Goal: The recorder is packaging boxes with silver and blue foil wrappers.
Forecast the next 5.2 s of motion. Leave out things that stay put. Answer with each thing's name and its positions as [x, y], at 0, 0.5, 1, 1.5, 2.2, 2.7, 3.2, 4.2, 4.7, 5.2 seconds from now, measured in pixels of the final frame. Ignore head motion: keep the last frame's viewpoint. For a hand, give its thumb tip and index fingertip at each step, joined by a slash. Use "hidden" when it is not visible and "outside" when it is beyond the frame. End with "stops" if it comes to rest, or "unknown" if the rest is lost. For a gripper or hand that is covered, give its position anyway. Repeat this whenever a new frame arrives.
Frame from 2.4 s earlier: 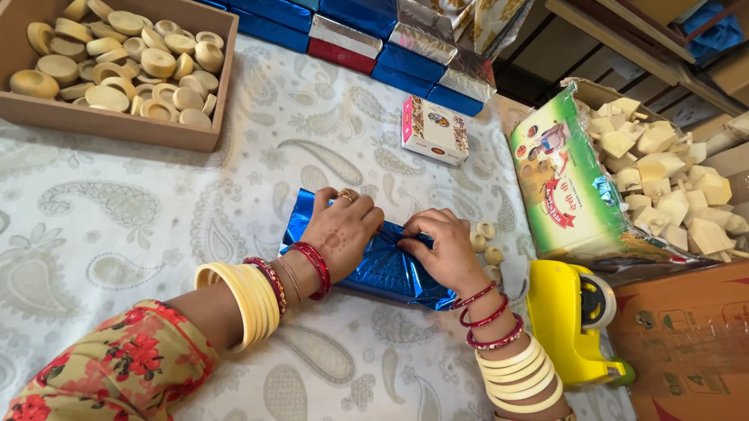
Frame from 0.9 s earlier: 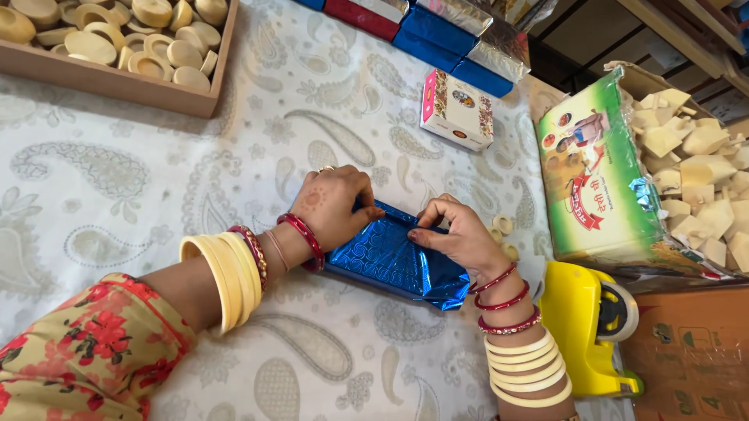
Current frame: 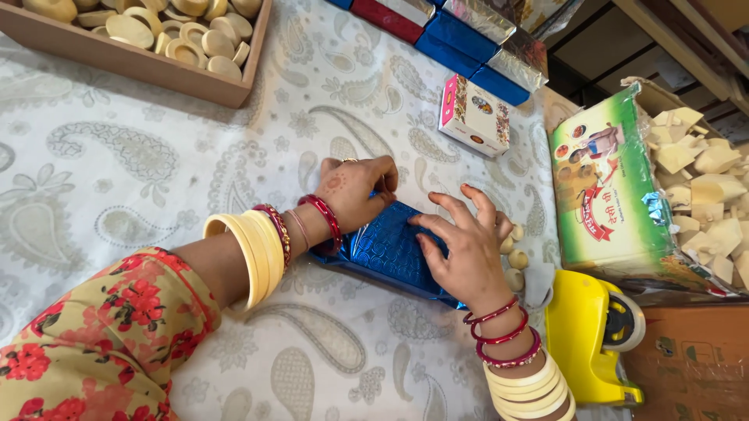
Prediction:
box wrapped in blue foil: [386, 248] [388, 246] [392, 244] [384, 243] [391, 231] [403, 225] [403, 247] [408, 247] [418, 242] [419, 242]
left hand: [391, 199]/[388, 188] [392, 253]/[399, 238] [391, 250]/[393, 239] [399, 251]/[398, 239] [408, 243]/[403, 229] [415, 235]/[421, 215] [414, 250]/[428, 204] [414, 254]/[421, 192] [419, 248]/[419, 216] [419, 247]/[418, 218]
right hand: [421, 239]/[414, 226] [424, 244]/[415, 228] [587, 252]/[598, 246] [658, 380]/[646, 371] [632, 371]/[635, 363] [611, 399]/[632, 389] [597, 403]/[608, 394] [437, 220]/[438, 199] [428, 220]/[430, 195] [427, 216]/[443, 177]

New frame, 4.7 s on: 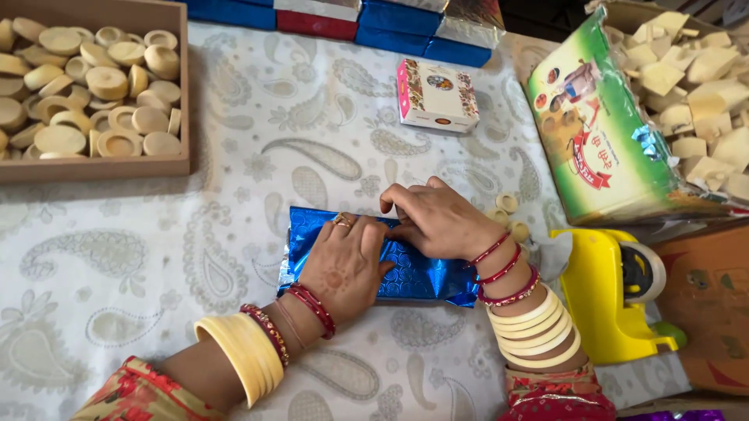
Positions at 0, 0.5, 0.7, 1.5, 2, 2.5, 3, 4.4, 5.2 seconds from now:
box wrapped in blue foil: [389, 260] [390, 258] [387, 259] [393, 258] [386, 252] [379, 202] [362, 197] [430, 189] [415, 198]
left hand: [391, 265]/[382, 233] [390, 263]/[382, 235] [389, 264]/[381, 234] [384, 250]/[380, 220] [427, 324]/[397, 311] [377, 237]/[360, 211] [344, 169]/[351, 145] [383, 263]/[356, 183] [337, 242]/[346, 224]
right hand: [394, 233]/[389, 208] [393, 229]/[399, 183] [394, 227]/[396, 190] [401, 245]/[401, 223] [403, 210]/[395, 216] [405, 202]/[402, 178] [397, 228]/[407, 178] [457, 213]/[464, 174] [444, 229]/[443, 184]

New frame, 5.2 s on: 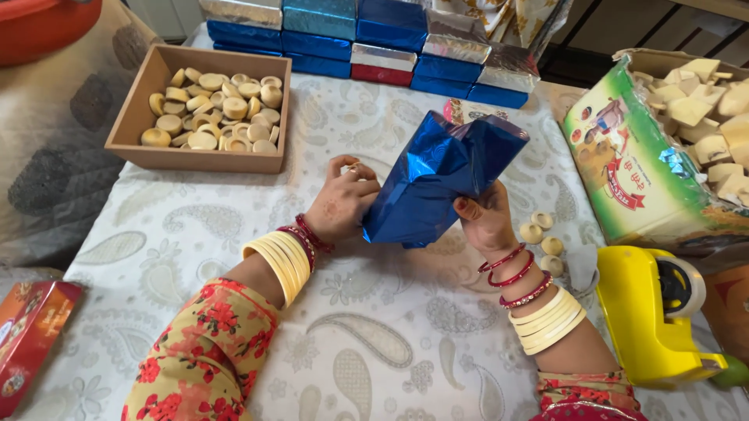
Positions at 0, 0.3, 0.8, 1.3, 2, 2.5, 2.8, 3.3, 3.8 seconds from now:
box wrapped in blue foil: [435, 181] [405, 222] [416, 201] [416, 199] [416, 203] [410, 209] [408, 208] [402, 209] [400, 211]
left hand: [374, 216]/[381, 201] [360, 196]/[361, 197] [376, 165]/[387, 163] [408, 197]/[389, 154] [407, 199]/[390, 158] [408, 206]/[397, 161] [405, 195]/[396, 168] [348, 137]/[365, 131] [370, 209]/[387, 181]
right hand: [457, 204]/[459, 172] [429, 232]/[417, 195] [431, 225]/[438, 183] [422, 216]/[425, 160] [503, 164]/[452, 147] [426, 206]/[411, 187] [420, 205]/[410, 193] [419, 210]/[405, 199] [417, 211]/[402, 197]

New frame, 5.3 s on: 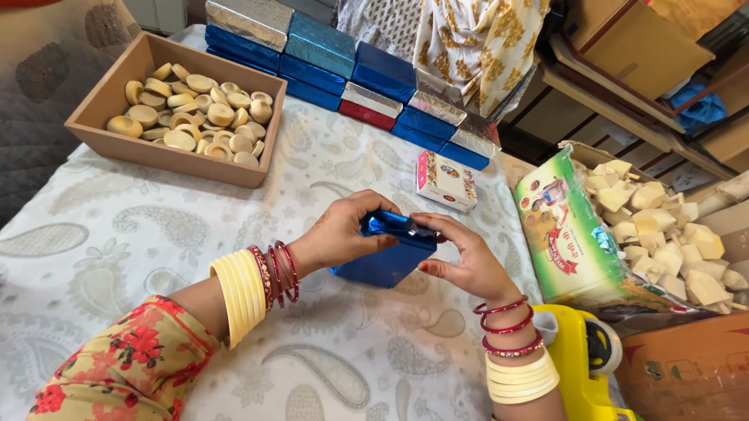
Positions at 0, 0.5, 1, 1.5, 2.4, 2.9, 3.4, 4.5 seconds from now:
box wrapped in blue foil: [386, 251] [383, 251] [384, 250] [385, 242] [391, 243] [386, 234] stops
left hand: [391, 243]/[396, 216] [380, 239]/[396, 222] [377, 238]/[400, 230] [395, 215]/[385, 180] [396, 239]/[389, 197] [387, 229]/[386, 206] [393, 237]/[388, 211] [388, 235]/[379, 213]
right hand: [419, 260]/[417, 221] [420, 252]/[417, 230] [424, 248]/[420, 239] [425, 243]/[421, 238] [414, 238]/[426, 195] [418, 234]/[441, 184] [640, 355]/[672, 351] [624, 379]/[626, 373]

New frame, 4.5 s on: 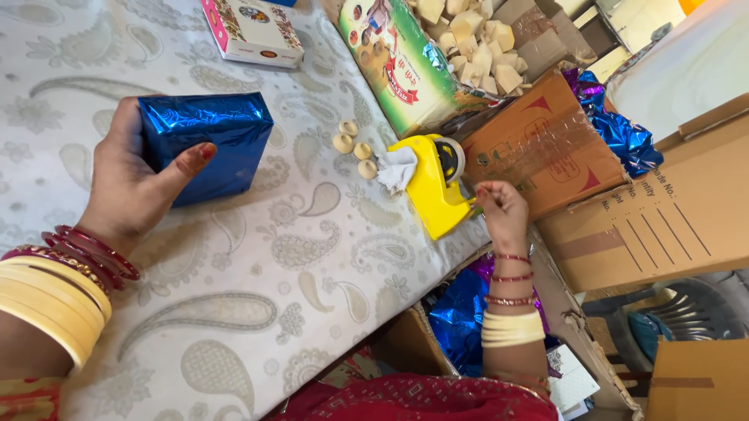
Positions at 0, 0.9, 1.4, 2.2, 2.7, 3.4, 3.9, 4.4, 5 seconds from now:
box wrapped in blue foil: [208, 146] [224, 153] [221, 151] [224, 147] [215, 151] [250, 127] [285, 144] [267, 171] [262, 182]
left hand: [207, 149]/[178, 121] [224, 159]/[196, 126] [227, 158]/[181, 132] [223, 142]/[192, 125] [203, 132]/[179, 115] [209, 130]/[65, 51] [265, 185]/[241, 139] [250, 158]/[243, 132] [224, 135]/[211, 129]
right hand: [480, 191]/[480, 186] [477, 224]/[490, 211] [265, 153]/[281, 123] [268, 136]/[281, 110] [252, 182]/[237, 122] [276, 153]/[297, 95] [341, 143]/[367, 58] [300, 151]/[281, 138] [278, 180]/[265, 157]

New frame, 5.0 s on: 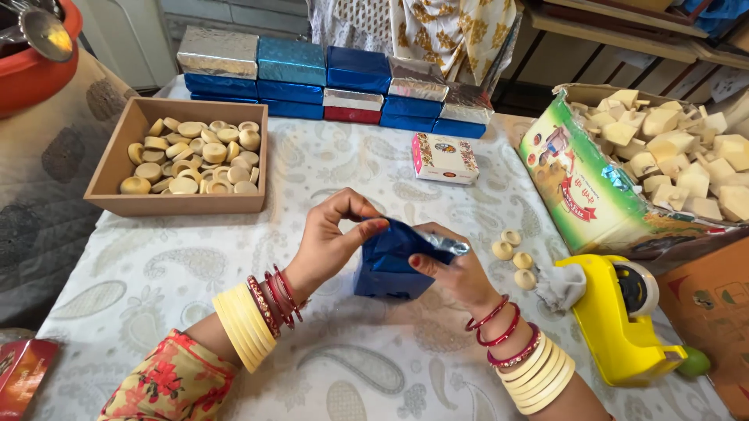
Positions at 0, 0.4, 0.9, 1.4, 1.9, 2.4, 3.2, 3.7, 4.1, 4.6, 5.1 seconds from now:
left hand: [380, 224]/[373, 219] [359, 218]/[382, 200] [379, 229]/[371, 224] [381, 229]/[380, 223] [396, 242]/[387, 212] [390, 242]/[386, 229] [377, 217]/[363, 190] [394, 249]/[390, 239] [400, 280]/[411, 243] [385, 281]/[400, 235] [394, 265]/[382, 245]
right hand: [410, 260]/[407, 242] [414, 252]/[411, 238] [410, 254]/[407, 231] [424, 244]/[425, 237] [483, 227]/[454, 216] [426, 253]/[410, 233] [401, 264]/[394, 241] [384, 293]/[386, 257] [394, 275]/[392, 248] [399, 280]/[415, 220] [439, 254]/[447, 251]

